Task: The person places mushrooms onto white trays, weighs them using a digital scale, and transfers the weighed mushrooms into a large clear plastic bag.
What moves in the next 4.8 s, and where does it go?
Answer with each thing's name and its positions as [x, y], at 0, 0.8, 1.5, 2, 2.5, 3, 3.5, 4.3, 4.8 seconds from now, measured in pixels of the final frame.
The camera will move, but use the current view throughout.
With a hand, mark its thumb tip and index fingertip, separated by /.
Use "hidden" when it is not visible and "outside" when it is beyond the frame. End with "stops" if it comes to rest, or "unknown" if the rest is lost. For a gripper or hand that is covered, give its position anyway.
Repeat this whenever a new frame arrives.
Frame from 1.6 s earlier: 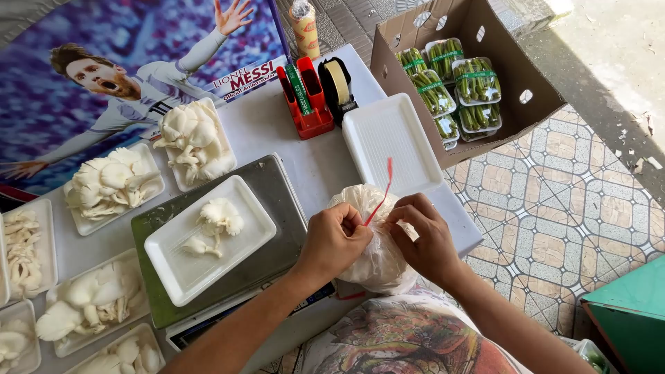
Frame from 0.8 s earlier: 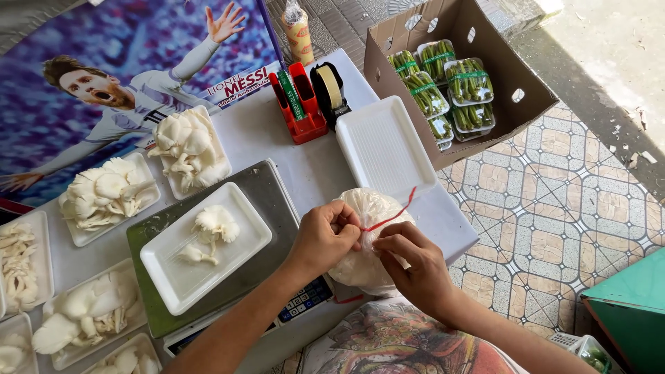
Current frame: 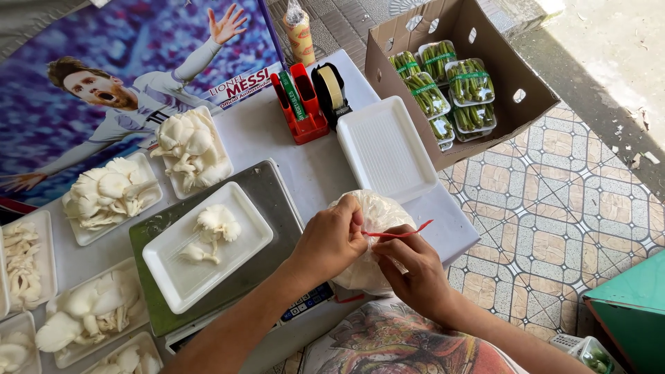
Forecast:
red tie string: [395, 235] [373, 208] [390, 225] [391, 224] [408, 237] [405, 236] [389, 234] [398, 246] [395, 253]
left hand: [355, 236]/[355, 225] [362, 232]/[356, 240] [354, 236]/[360, 222] [358, 230]/[350, 226] [387, 252]/[380, 241] [392, 250]/[388, 246] [378, 231]/[376, 236] [365, 237]/[364, 240] [392, 255]/[366, 242]
right hand: [378, 252]/[376, 250] [380, 250]/[378, 251] [377, 258]/[372, 256] [383, 257]/[382, 256] [402, 240]/[398, 238] [394, 238]/[394, 239] [387, 258]/[394, 250] [393, 266]/[393, 262] [387, 270]/[383, 263]

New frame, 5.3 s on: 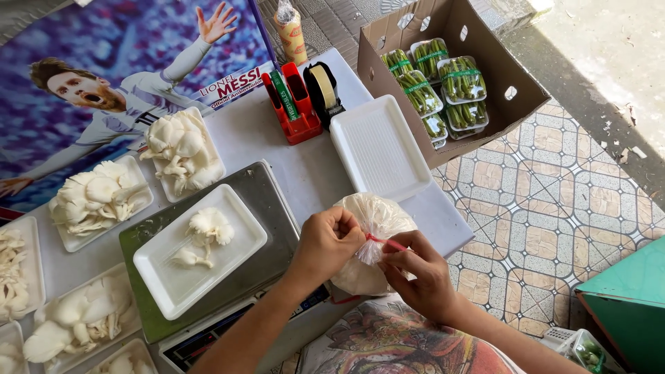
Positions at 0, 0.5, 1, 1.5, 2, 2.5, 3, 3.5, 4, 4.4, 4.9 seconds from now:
clear plastic bag of mushrooms: [371, 245] [375, 243] [367, 248] [367, 243] [383, 246] [371, 244] [376, 247] [377, 245] [381, 236] stops
red tie string: [382, 241] [382, 231] [378, 241] [348, 225] [397, 224] [351, 158] [303, 171] stops
left hand: [360, 232]/[356, 238] [360, 229]/[358, 231] [365, 237]/[369, 223] [310, 208]/[324, 197] [399, 225]/[416, 218] [306, 139]/[309, 133] [384, 235]/[368, 203] [350, 208]/[349, 210] [364, 159]/[370, 165] [367, 141]/[369, 152] [354, 146]/[358, 156]
right hand: [383, 262]/[385, 261] [389, 252]/[391, 254] [387, 255]/[390, 258] [395, 242]/[398, 245] [410, 197]/[389, 199] [398, 226]/[384, 209] [401, 212]/[387, 210] [430, 210]/[420, 214] [411, 205]/[404, 186] [427, 201]/[396, 217] [406, 187]/[395, 180]

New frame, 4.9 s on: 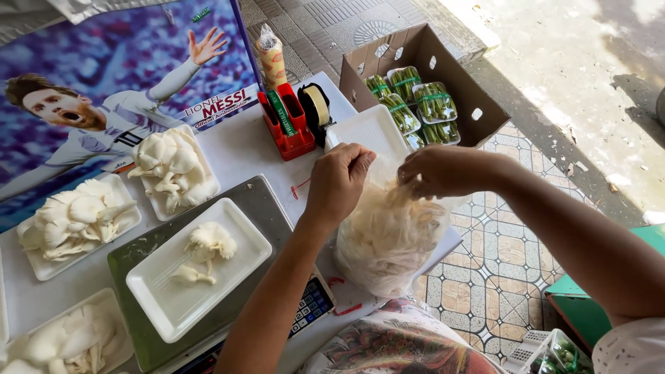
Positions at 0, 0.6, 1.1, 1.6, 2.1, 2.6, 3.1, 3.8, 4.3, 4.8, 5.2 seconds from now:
white foam tray: [198, 270] [198, 270] [204, 266] [212, 258] [212, 261] [199, 270] [197, 269] [198, 274] [186, 274] stops
oyster mushroom cluster: [403, 194] [458, 115] [235, 220] [171, 276] [165, 284] stops
large oyster mushroom cluster: hidden hidden hidden hidden hidden hidden hidden [446, 138] [277, 187] [207, 247] [219, 242]
left hand: [371, 151]/[371, 160] [359, 164]/[358, 153] [209, 284]/[207, 279] [166, 292]/[150, 288] [171, 301]/[142, 287] [167, 304]/[143, 291] [179, 306]/[157, 292] [226, 277]/[214, 260] [126, 312]/[116, 301] [176, 285]/[165, 273] [206, 268]/[183, 251]
right hand: [412, 190]/[400, 185] [502, 102]/[493, 83] [271, 218]/[273, 194] [194, 306]/[209, 289] [479, 124]/[466, 122] [401, 206]/[398, 189] [380, 219]/[371, 204] [467, 124]/[453, 114] [290, 178]/[279, 150] [219, 277]/[230, 270] [240, 279]/[244, 270]

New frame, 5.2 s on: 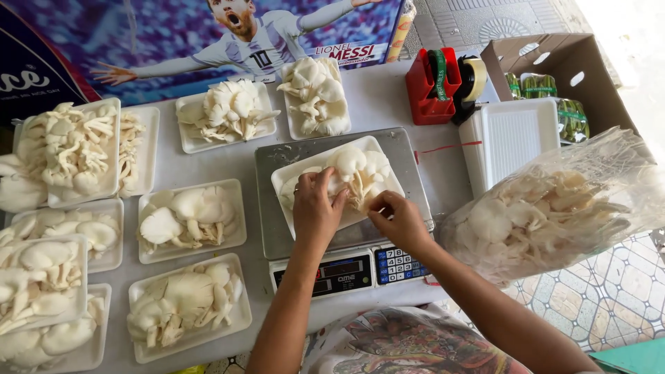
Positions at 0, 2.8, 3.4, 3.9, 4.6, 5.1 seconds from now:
white oyster mushroom cluster: hidden hidden [596, 203] [606, 194] [397, 158] [344, 106]
right hand: [369, 213]/[372, 208] [606, 208]/[591, 202] [598, 215]/[575, 203] [634, 194]/[616, 174] [435, 152]/[434, 134] [349, 106]/[355, 90]

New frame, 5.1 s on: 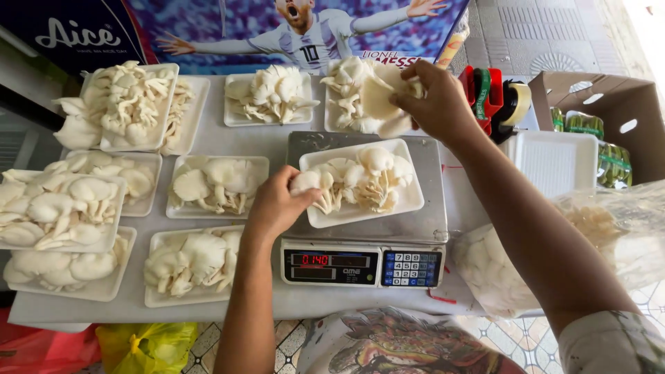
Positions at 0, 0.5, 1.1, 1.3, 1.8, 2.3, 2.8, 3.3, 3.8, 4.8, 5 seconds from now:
large oyster mushroom cluster: [378, 177] [378, 177] [378, 177] [378, 177] [378, 177] [378, 177] [378, 177] [377, 179] [393, 161] [390, 168] [392, 168]
white oyster mushroom cluster: [387, 101] [388, 119] [348, 139] [329, 166] [338, 177] [331, 178] [333, 174] [338, 170] [346, 166] [346, 173] [346, 173]
small oyster mushroom piece: [310, 186] [346, 188] [292, 199] [300, 209] [308, 197] [299, 208] [326, 198] [338, 191] [350, 184] [341, 191] [326, 198]
left hand: [323, 192]/[305, 182] [349, 201]/[339, 182] [295, 206]/[289, 195] [305, 211]/[299, 195] [320, 192]/[312, 184] [303, 204]/[294, 200] [335, 199]/[323, 192] [351, 192]/[351, 164] [348, 187]/[350, 181] [337, 189]/[348, 179] [324, 186]/[317, 174]
right hand: [392, 100]/[400, 86] [402, 115]/[407, 119] [366, 144]/[366, 149] [347, 164]/[347, 168] [360, 210]/[360, 205] [337, 199]/[332, 191] [349, 194]/[343, 183] [371, 189]/[369, 168] [397, 186]/[398, 173] [383, 199]/[387, 177] [376, 195]/[409, 157]

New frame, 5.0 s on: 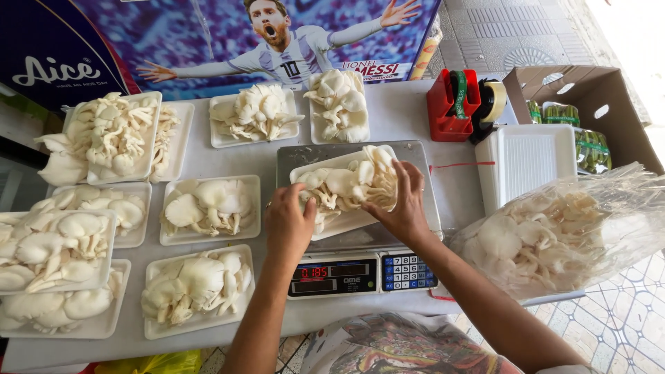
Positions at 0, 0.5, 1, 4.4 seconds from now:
small oyster mushroom piece: [315, 212] [318, 214] [319, 217] [322, 225]
left hand: [311, 201]/[304, 190] [322, 222]/[310, 201] [322, 230]/[317, 209] [222, 215]/[219, 247]
right hand: [363, 204]/[391, 164] [366, 204]/[384, 172] [365, 205]/[383, 174] outside

